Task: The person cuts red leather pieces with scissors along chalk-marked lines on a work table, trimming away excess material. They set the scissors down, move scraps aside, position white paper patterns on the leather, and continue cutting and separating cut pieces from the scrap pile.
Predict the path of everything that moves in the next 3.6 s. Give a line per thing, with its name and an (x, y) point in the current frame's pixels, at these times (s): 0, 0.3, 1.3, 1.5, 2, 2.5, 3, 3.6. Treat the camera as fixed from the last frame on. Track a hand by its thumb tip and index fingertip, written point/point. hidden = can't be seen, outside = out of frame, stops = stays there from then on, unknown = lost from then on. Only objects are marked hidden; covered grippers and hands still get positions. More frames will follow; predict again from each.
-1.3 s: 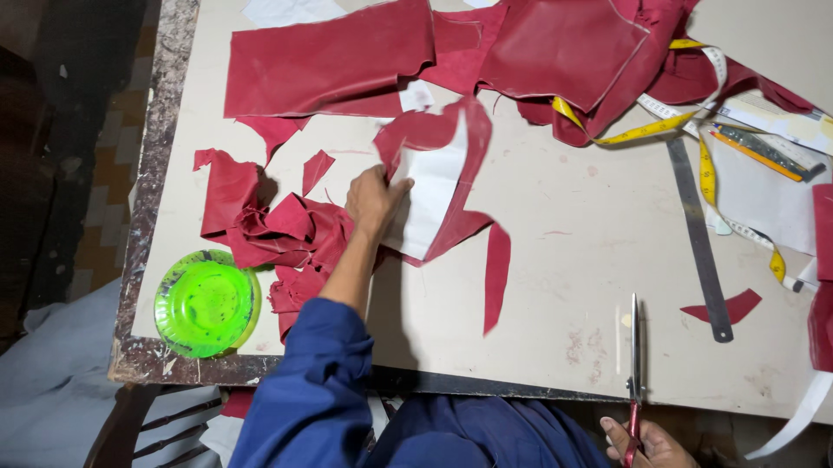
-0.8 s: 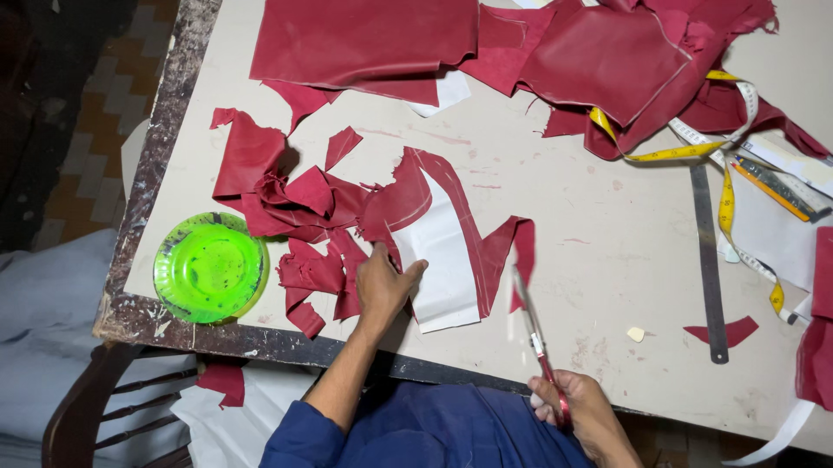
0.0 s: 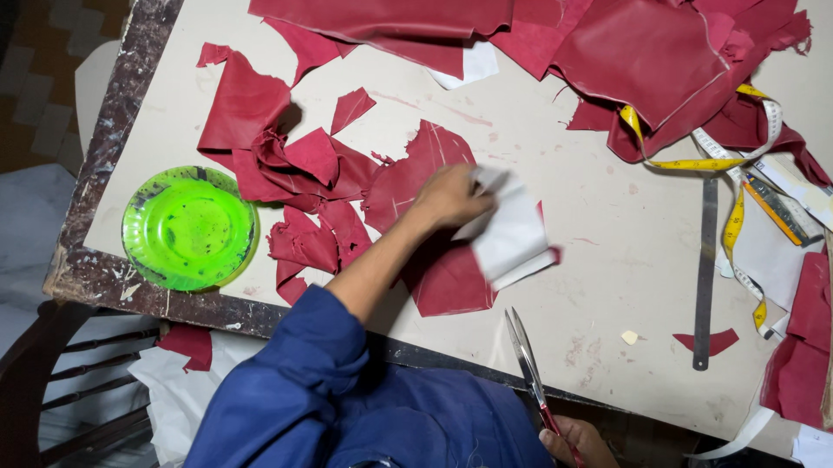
red-handled scissors: (535, 383) (518, 387) (432, 347) (432, 344) (426, 315) (417, 282) (512, 273) (628, 265)
white paper pattern: (510, 231) (670, 142) (652, 234) stops
chalk-marked red leather piece with tail: (440, 234) (440, 234) (429, 218) (428, 219) (425, 217) (424, 213) (432, 220) (525, 275)
left hand: (493, 201)/(489, 183) (473, 217)/(481, 189) (403, 291)/(403, 284) (404, 290)/(402, 283) (403, 290)/(401, 283) (399, 293)/(398, 286) (378, 226)/(377, 198) (473, 326)/(462, 319)
right hand: (537, 427)/(545, 443) (531, 411)/(533, 434) (430, 381)/(429, 399) (426, 382)/(433, 404) (423, 345)/(433, 373) (413, 304)/(423, 333) (479, 318)/(509, 323) (602, 322)/(630, 323)

